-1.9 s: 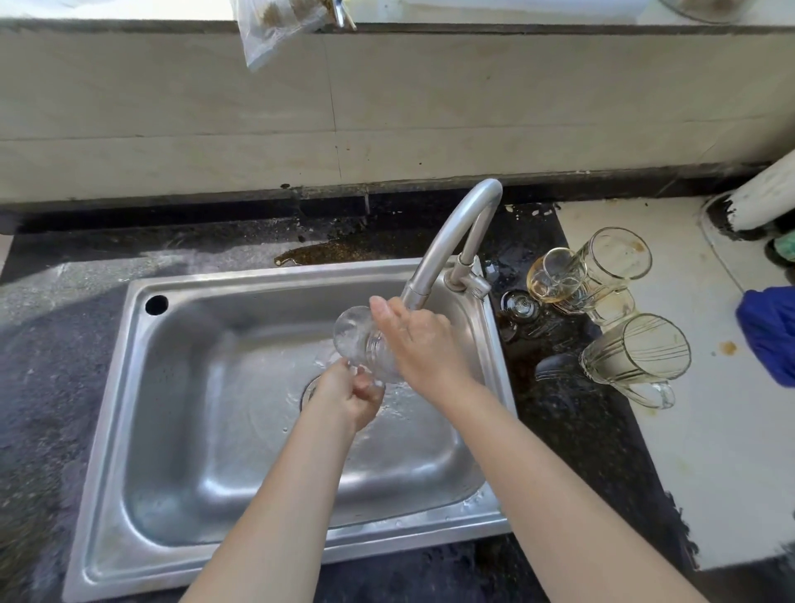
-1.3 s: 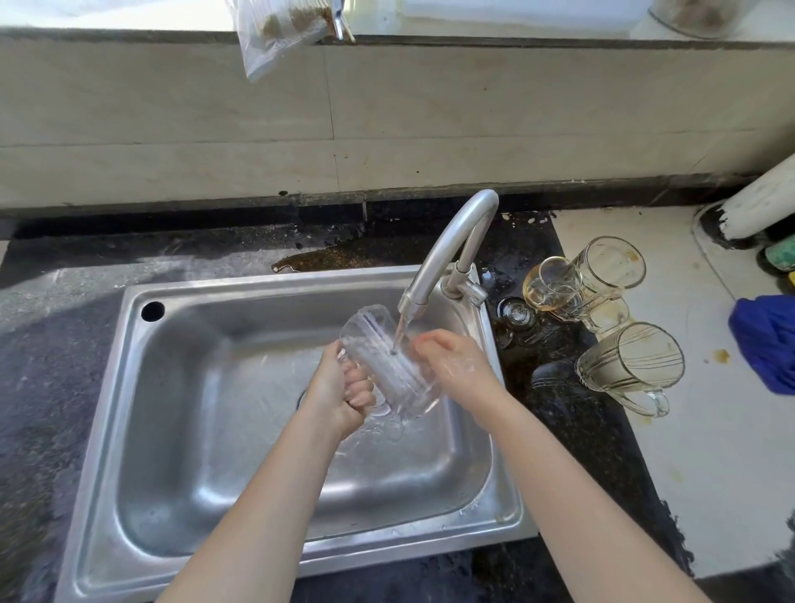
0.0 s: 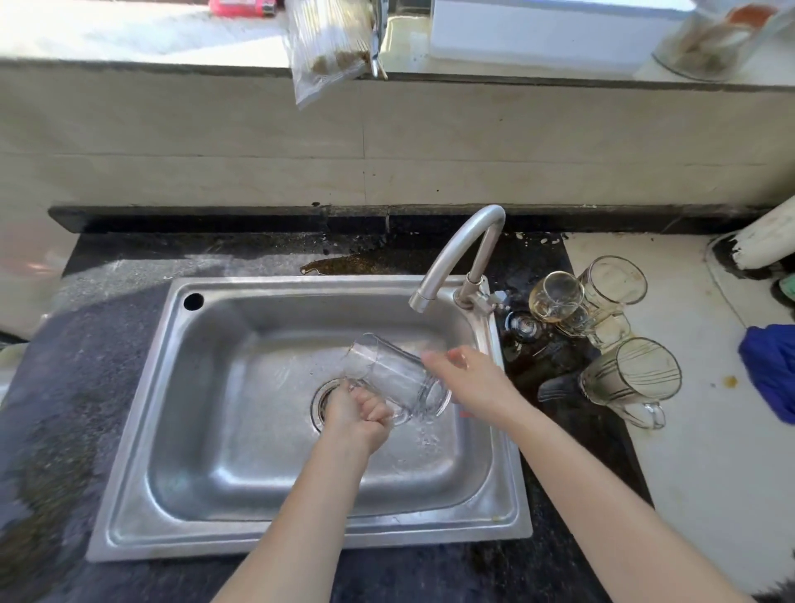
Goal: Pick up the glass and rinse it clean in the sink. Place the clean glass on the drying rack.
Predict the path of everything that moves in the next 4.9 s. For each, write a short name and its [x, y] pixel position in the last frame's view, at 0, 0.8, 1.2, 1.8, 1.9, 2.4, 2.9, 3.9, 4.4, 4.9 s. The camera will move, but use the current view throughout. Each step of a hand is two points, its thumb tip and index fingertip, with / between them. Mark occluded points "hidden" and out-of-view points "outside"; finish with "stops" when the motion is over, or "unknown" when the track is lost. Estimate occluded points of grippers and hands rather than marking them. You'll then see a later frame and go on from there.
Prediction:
tall clear glass mug: [395, 377] [393, 488] [306, 509] outside outside hidden hidden hidden hidden hidden
left hand: [354, 377]/[353, 395] [379, 396]/[361, 424] [354, 420]/[331, 433] [419, 437]/[421, 453] [464, 460]/[461, 492] outside unknown
right hand: [420, 351]/[438, 356] [394, 457]/[423, 356] [381, 456]/[386, 466] [497, 554]/[503, 584] outside outside unknown

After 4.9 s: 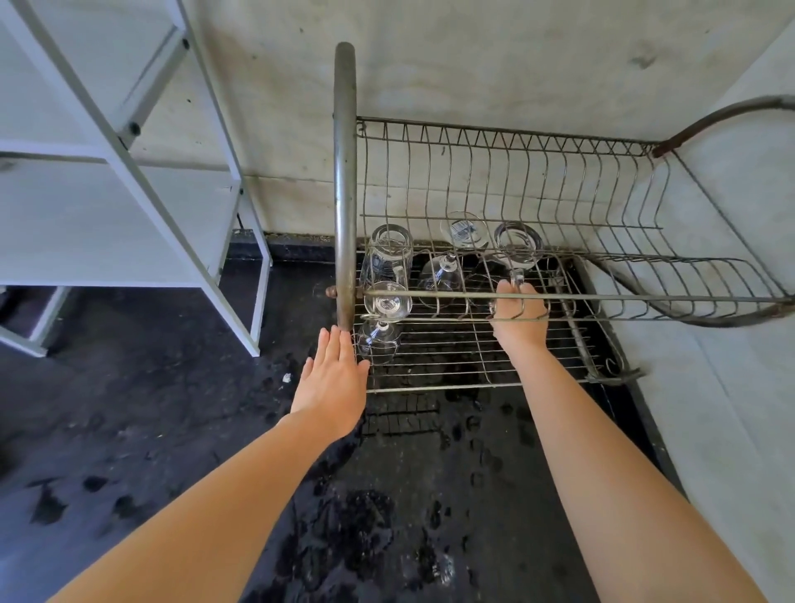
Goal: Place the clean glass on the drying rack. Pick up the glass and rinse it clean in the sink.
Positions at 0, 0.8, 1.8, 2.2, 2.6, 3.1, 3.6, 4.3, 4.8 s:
tall clear glass mug: [514, 259] [473, 309] hidden hidden hidden hidden hidden hidden hidden
left hand: [362, 357]/[342, 325] [93, 499]/[104, 468] unknown
right hand: [499, 288]/[499, 296] [207, 487]/[230, 454] unknown

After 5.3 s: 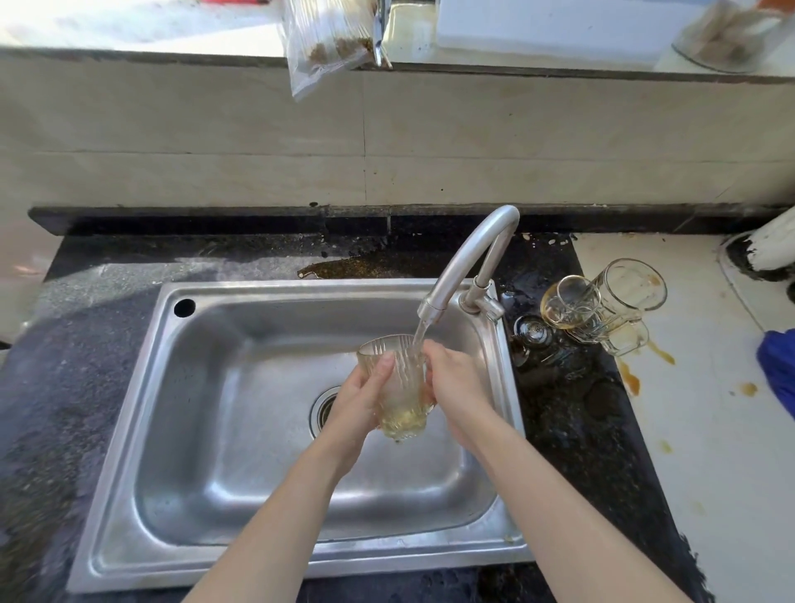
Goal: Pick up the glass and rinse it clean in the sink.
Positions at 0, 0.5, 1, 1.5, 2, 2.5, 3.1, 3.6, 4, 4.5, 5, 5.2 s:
ribbed tapered glass mug: [397, 385] [400, 373] [403, 377] [388, 366] [377, 353] [383, 358] [402, 353] [411, 359] [418, 364] [411, 352] [396, 362] [402, 364]
left hand: [399, 351]/[408, 357] [402, 336]/[368, 326] [390, 326]/[384, 343] [348, 317]/[339, 356] [344, 298]/[354, 341] [367, 344]/[371, 344] [382, 322]/[400, 345] [397, 324]/[408, 349] [389, 305]/[410, 341] [412, 328]/[423, 326] [382, 338]/[406, 356] [370, 318]/[410, 353]
right hand: [423, 345]/[415, 368] [430, 315]/[422, 342] [413, 329]/[412, 340] [391, 324]/[385, 343] [416, 335]/[393, 343] [375, 317]/[380, 331] [426, 312]/[402, 327] [454, 298]/[425, 325] [461, 314]/[433, 340] [444, 310]/[428, 331] [437, 339]/[438, 375] [429, 337]/[450, 367]

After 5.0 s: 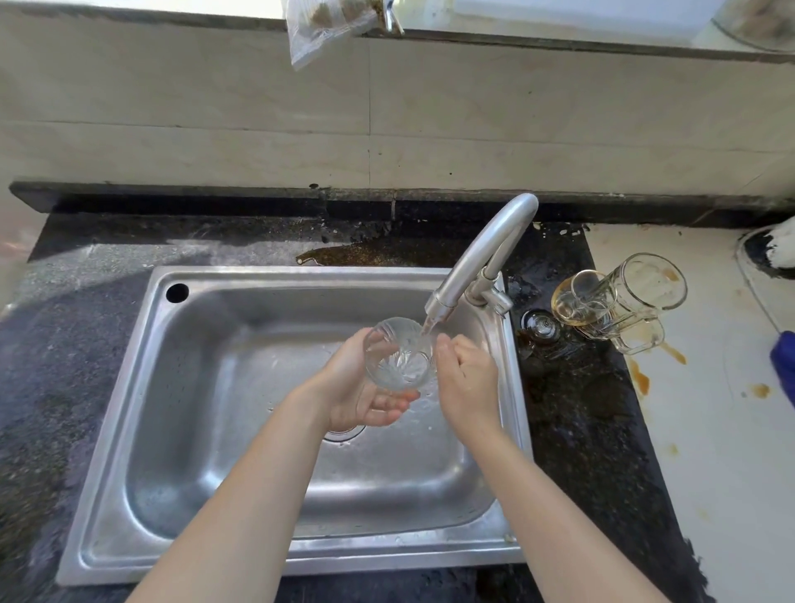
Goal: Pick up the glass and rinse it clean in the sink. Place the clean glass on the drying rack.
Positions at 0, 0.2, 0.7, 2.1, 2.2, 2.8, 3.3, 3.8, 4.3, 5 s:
ribbed tapered glass mug: [399, 356] [405, 358] [408, 368] [417, 362] [417, 365] [397, 364] [395, 405] [405, 416] [379, 466] outside
left hand: [385, 332]/[409, 350] [372, 310]/[413, 347] [362, 343]/[400, 347] [395, 316]/[431, 347] [392, 322]/[429, 352] [376, 324]/[415, 358] [407, 344]/[403, 396] [401, 377]/[421, 416] [369, 415]/[381, 444] [566, 566]/[569, 542]
right hand: [442, 334]/[443, 373] [435, 332]/[455, 364] [438, 354]/[453, 372] [491, 320]/[500, 295] [497, 315]/[500, 295] [506, 295]/[501, 288] [437, 396]/[429, 386] [431, 436]/[448, 464] [397, 497]/[406, 554] outside

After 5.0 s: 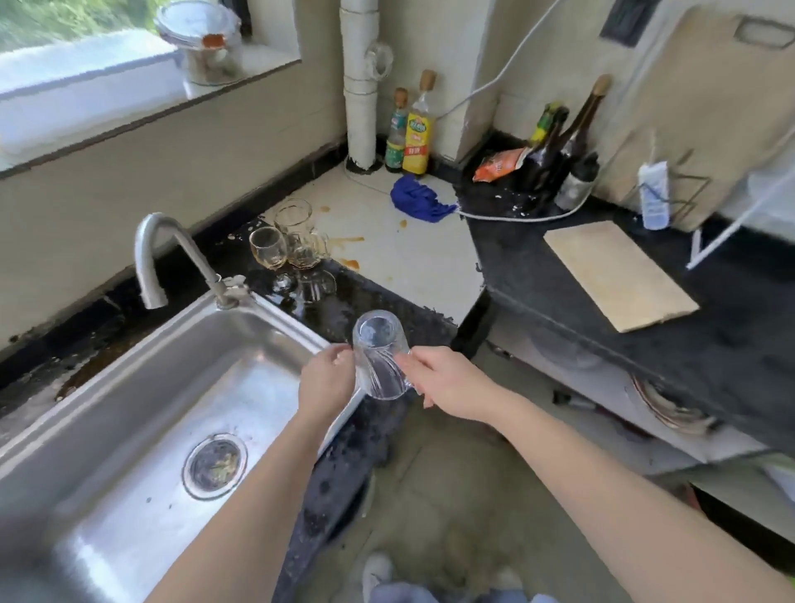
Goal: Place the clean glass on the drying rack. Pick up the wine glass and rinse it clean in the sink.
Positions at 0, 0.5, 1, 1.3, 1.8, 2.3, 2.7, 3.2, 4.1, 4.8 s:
ribbed tapered glass mug: [381, 354] outside outside outside outside outside outside outside outside hidden
left hand: [345, 352]/[350, 347] [635, 367]/[624, 366] outside outside outside outside outside outside [729, 343]/[705, 324] [410, 370]/[392, 361]
right hand: [395, 351]/[414, 382] [730, 383]/[740, 420] outside outside outside outside outside outside [774, 355]/[769, 355] [466, 334]/[459, 320]

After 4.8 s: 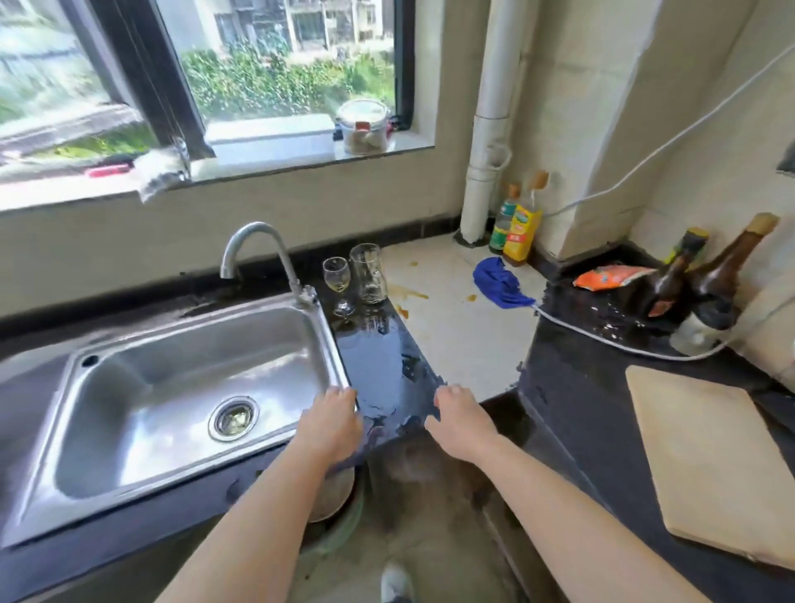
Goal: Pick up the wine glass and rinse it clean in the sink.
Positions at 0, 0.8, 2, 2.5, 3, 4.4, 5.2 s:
small stemmed wine glass: [338, 283] [326, 256] [220, 296] [213, 294] [214, 296] [224, 299] [234, 288]
metal faucet handle: [309, 295] [309, 295] [308, 295] [305, 297] [294, 290] stops
left hand: [356, 410]/[353, 397] [324, 289]/[326, 263] [258, 332]/[247, 312] [253, 332]/[241, 312] [249, 324]/[246, 314] [227, 303]/[238, 313] [239, 292]/[234, 300]
right hand: [427, 408]/[436, 395] [354, 292]/[351, 266] [300, 293]/[312, 298] [310, 294]/[309, 297] [286, 284]/[284, 286] [260, 307]/[264, 324] [273, 308]/[268, 315]

